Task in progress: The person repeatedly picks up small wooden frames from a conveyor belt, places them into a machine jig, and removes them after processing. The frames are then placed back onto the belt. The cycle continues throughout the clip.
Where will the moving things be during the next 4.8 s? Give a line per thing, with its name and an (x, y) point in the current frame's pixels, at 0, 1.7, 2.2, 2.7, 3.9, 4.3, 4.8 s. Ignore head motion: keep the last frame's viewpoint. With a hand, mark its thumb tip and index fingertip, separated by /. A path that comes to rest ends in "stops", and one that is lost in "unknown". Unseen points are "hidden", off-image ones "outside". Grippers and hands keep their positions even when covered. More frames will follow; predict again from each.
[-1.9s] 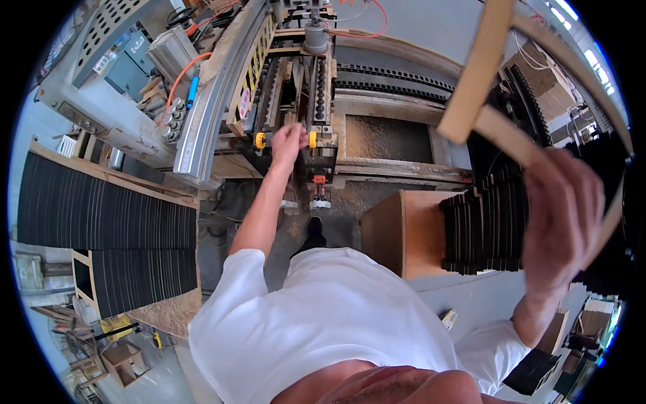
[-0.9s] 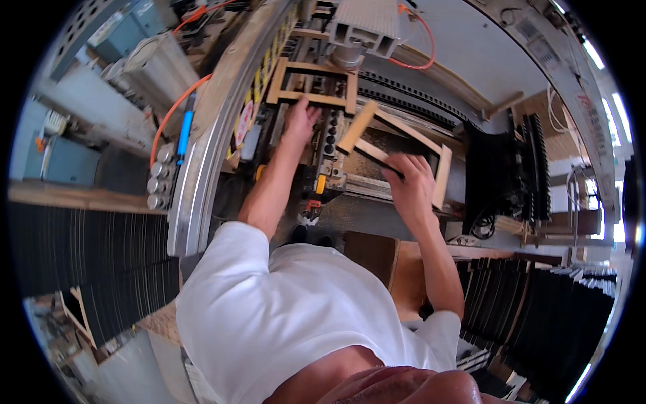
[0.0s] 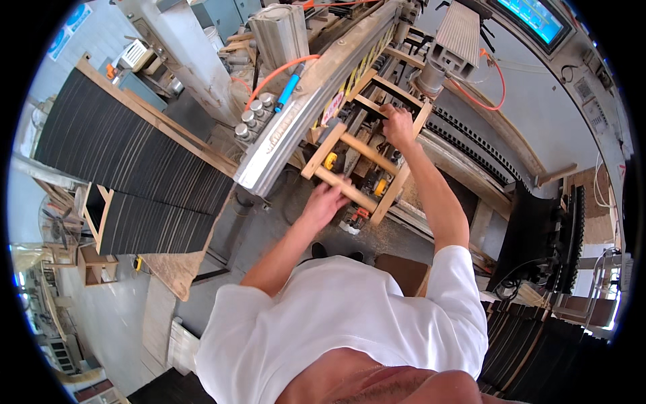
small wooden frame with black edges: (353, 172) (310, 219) (267, 223) (123, 264) (91, 209) (91, 215) (91, 215)
small wooden frame with black edges: (389, 101) (403, 64) (401, 66) (403, 66) (399, 70) stops
left hand: (337, 185)/(342, 177) (300, 229)/(304, 226) (270, 237)/(267, 231) (115, 295)/(115, 283) (108, 218)/(98, 205) (191, 230)/(193, 217) (376, 164)/(380, 163)
right hand: (389, 122)/(384, 111) (394, 74)/(393, 71) (397, 75)/(394, 70) (394, 69)/(393, 64) (385, 213)/(387, 206) (508, 289)/(524, 284) unknown

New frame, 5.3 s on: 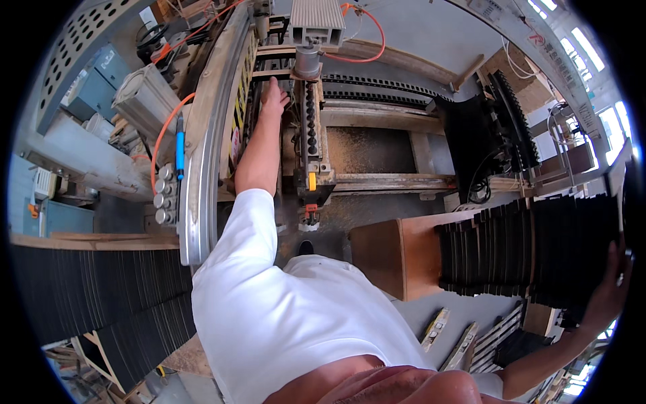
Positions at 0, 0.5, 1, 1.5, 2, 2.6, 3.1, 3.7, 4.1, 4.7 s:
small wooden frame with black edges: (275, 63) (282, 77) (285, 133) (282, 167) (268, 220) (273, 237) (275, 247) (234, 289) (136, 386) (88, 333)
small wooden frame with black edges: hidden (438, 140) (290, 120) (289, 101) (284, 77) (277, 62) (274, 58) (275, 60) (281, 61) (277, 66)
left hand: (274, 77)/(279, 86) (272, 85)/(272, 91) (281, 152)/(282, 141) (276, 179)/(277, 171) (262, 248)/(263, 240) (265, 255)/(268, 250) (271, 259)/(271, 255) (240, 301)/(233, 296) outside (88, 359)/(92, 357)

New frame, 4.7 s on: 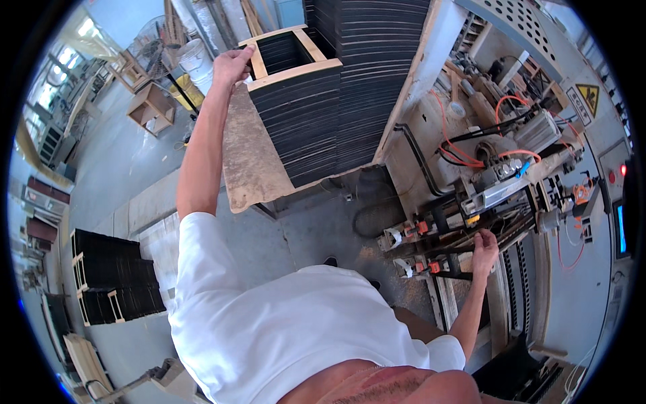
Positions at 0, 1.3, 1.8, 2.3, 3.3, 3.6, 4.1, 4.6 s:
small wooden frame with black edges: (545, 197) (545, 197) (545, 197) (541, 204) (528, 233) (518, 245) (487, 251) (448, 247)
small wooden frame with black edges: hidden hidden hidden hidden (519, 225) (523, 212) (530, 201) (536, 191)
left hand: (249, 49)/(247, 56) (477, 261)/(478, 259) (520, 199)/(516, 204) (527, 192)/(520, 196) (495, 225)/(498, 223) (475, 236)/(478, 232) (433, 251)/(437, 246) (406, 245)/(406, 244)

